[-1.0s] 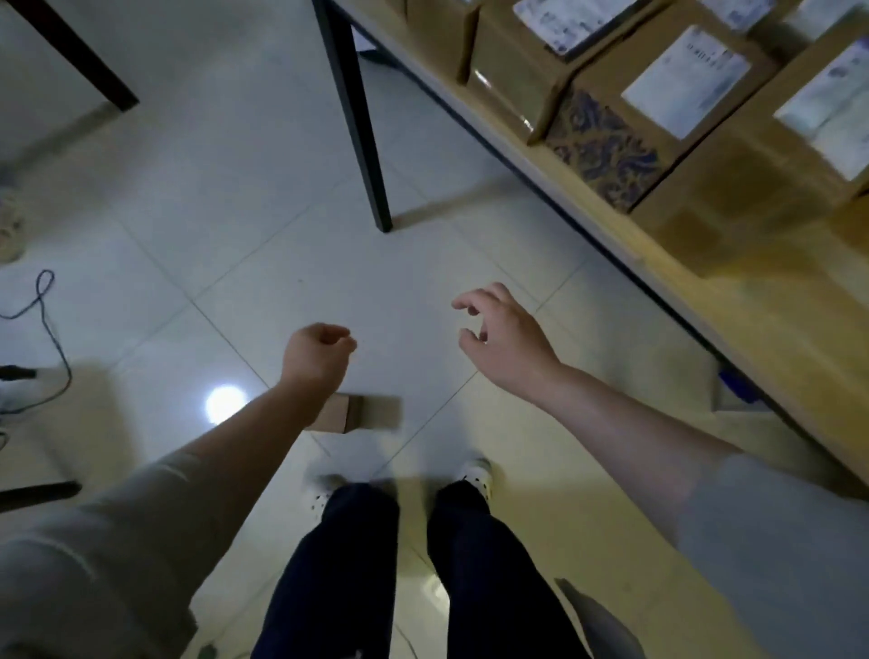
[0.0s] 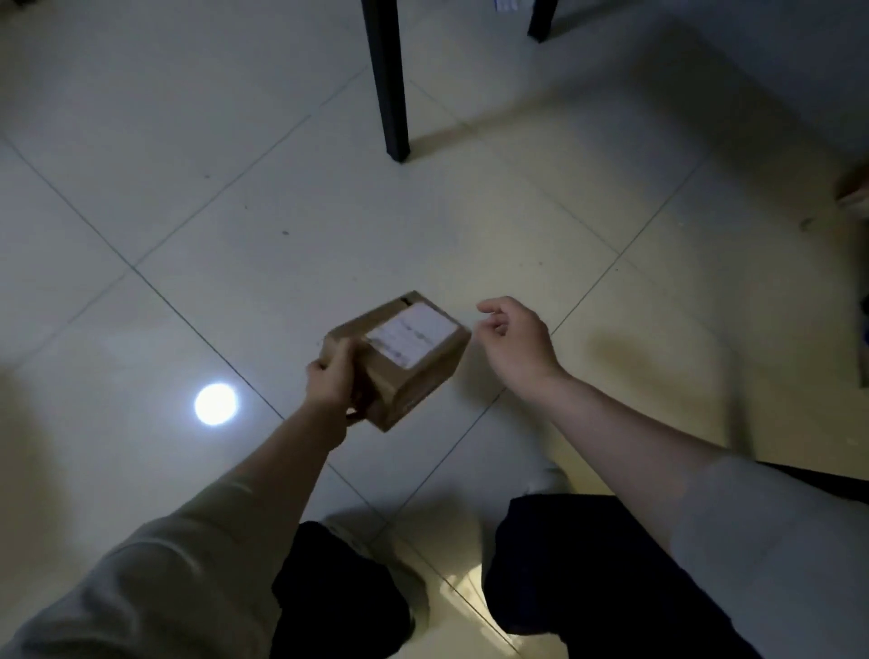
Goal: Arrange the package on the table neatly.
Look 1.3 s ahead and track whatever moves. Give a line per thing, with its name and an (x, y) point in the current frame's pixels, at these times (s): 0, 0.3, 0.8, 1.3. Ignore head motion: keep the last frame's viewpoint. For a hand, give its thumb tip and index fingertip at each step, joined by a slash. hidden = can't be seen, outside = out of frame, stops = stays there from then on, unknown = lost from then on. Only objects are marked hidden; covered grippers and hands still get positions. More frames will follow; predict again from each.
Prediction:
brown cardboard box with white shipping label: (398, 357) (514, 234) hidden hidden
left hand: (367, 340)/(356, 354) (371, 213)/(437, 271) unknown
right hand: (481, 322)/(477, 307) (741, 139)/(717, 176) unknown

